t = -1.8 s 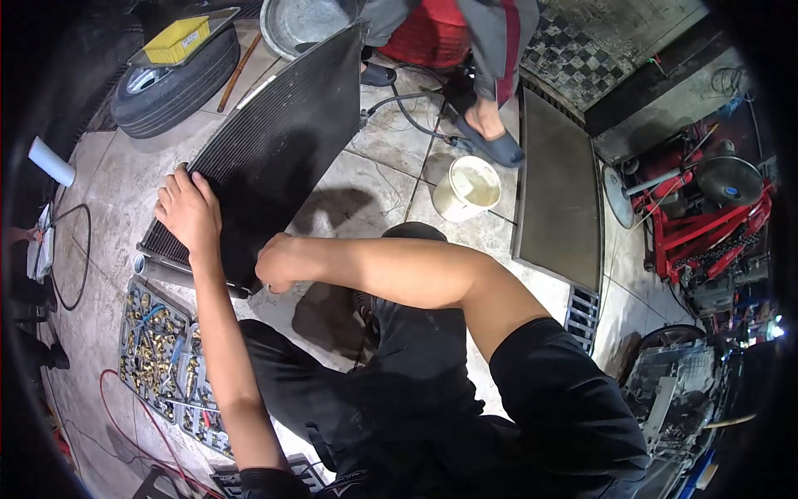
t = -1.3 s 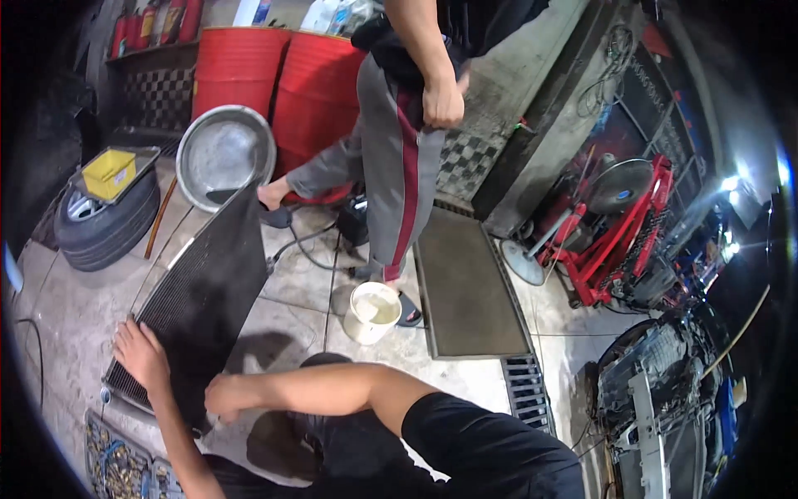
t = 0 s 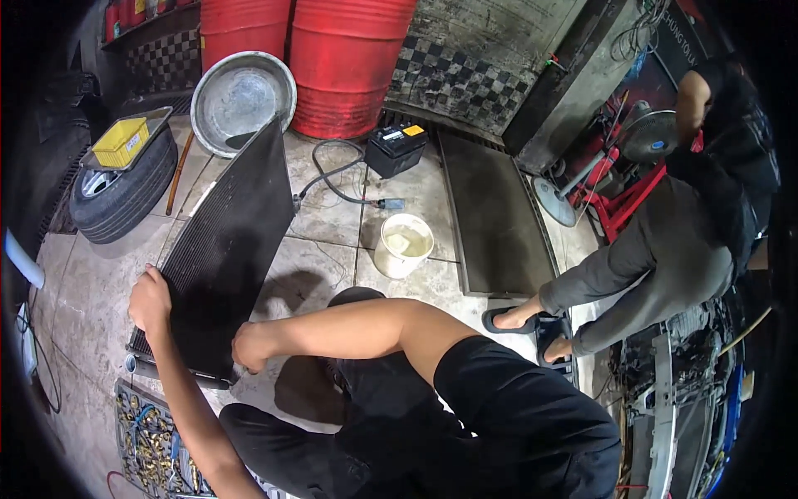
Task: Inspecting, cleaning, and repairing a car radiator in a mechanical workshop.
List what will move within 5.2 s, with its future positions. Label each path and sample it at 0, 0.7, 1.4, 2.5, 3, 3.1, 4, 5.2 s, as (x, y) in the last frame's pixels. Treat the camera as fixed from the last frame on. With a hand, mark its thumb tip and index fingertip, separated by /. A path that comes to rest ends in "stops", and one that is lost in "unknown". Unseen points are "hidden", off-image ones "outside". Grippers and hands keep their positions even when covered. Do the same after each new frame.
black car radiator with attached hose: (226, 256) (219, 265) (211, 268) (202, 278) (203, 276) (203, 274) (218, 256) (218, 275)
left hand: (149, 264)/(149, 287) (169, 266)/(172, 288) (170, 256)/(173, 269) (164, 259)/(164, 266) (163, 260)/(167, 274) (164, 259)/(167, 273) (154, 274)/(161, 298) (182, 254)/(185, 265)
right hand: (255, 366)/(253, 360) (262, 360)/(263, 355) (263, 357)/(248, 340) (264, 367)/(251, 351) (263, 367)/(250, 356) (265, 363)/(251, 350) (253, 375)/(250, 360) (266, 361)/(251, 353)

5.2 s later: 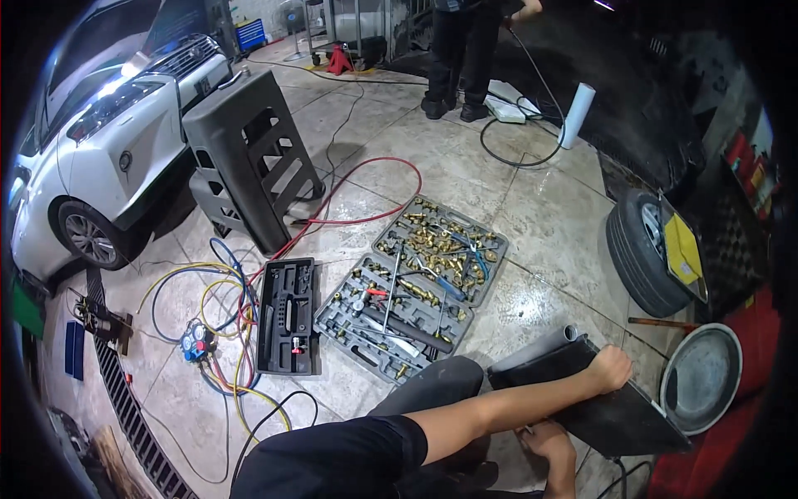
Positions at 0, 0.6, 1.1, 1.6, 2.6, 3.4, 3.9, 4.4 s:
left hand: (629, 369)/(619, 370) (632, 369)/(624, 368) (630, 365)/(620, 367) (640, 368)/(620, 372) (630, 364)/(616, 357) (625, 349)/(594, 340) (623, 345)/(596, 334) (623, 344)/(598, 332)
right hand: (518, 430)/(525, 414) (522, 427)/(531, 418) (518, 430)/(529, 422) (529, 421)/(535, 405) (519, 403)/(526, 378) (520, 409)/(526, 409) (525, 414)/(530, 413) (528, 425)/(533, 425)

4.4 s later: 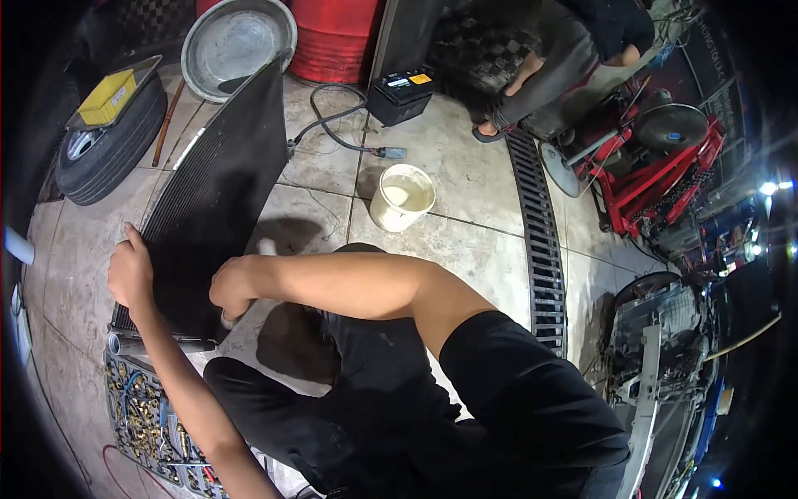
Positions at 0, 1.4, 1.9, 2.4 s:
black car radiator with attached hose: (214, 206) (229, 184) stops
left hand: (130, 224)/(130, 253) (135, 213)/(129, 234) unknown
right hand: (232, 317)/(235, 303) (215, 287)/(215, 279) (206, 303)/(207, 293) (212, 299)/(210, 293)

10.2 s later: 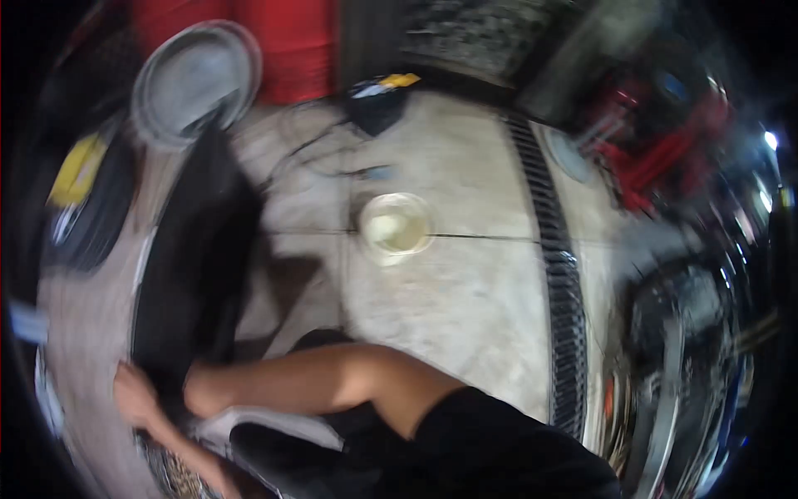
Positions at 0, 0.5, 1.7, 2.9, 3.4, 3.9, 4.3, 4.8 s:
black car radiator with attached hose: (193, 281) (185, 268) (197, 261) (77, 212) (71, 220) (72, 213) (69, 218) (80, 219)
left hand: (125, 361)/(125, 372) (140, 340)/(151, 359) (182, 378)/(184, 363) (46, 263)/(53, 254) (48, 254)/(54, 248) (51, 243)/(55, 241) (51, 250)/(53, 239) (59, 254)/(59, 243)
right hand: (198, 411)/(204, 405) (238, 369)/(241, 355) (223, 193)/(231, 194) (97, 192)/(98, 194) (85, 207)/(89, 206) (89, 192)/(93, 196) (86, 196)/(88, 197) (79, 210)/(87, 199)

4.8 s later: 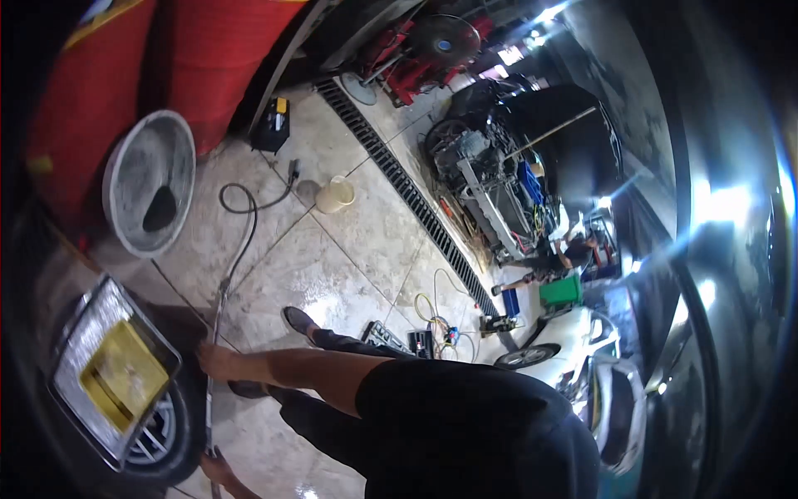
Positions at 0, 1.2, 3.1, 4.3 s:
black car radiator with attached hose: (206, 387) (228, 367) hidden hidden
left hand: (212, 448)/(196, 447) (223, 387)/(204, 363) (456, 215)/(450, 215) (523, 259)/(518, 257)
right hand: (216, 372)/(206, 359) (331, 347)/(328, 339) (490, 314)/(486, 316) (524, 319)/(520, 319)

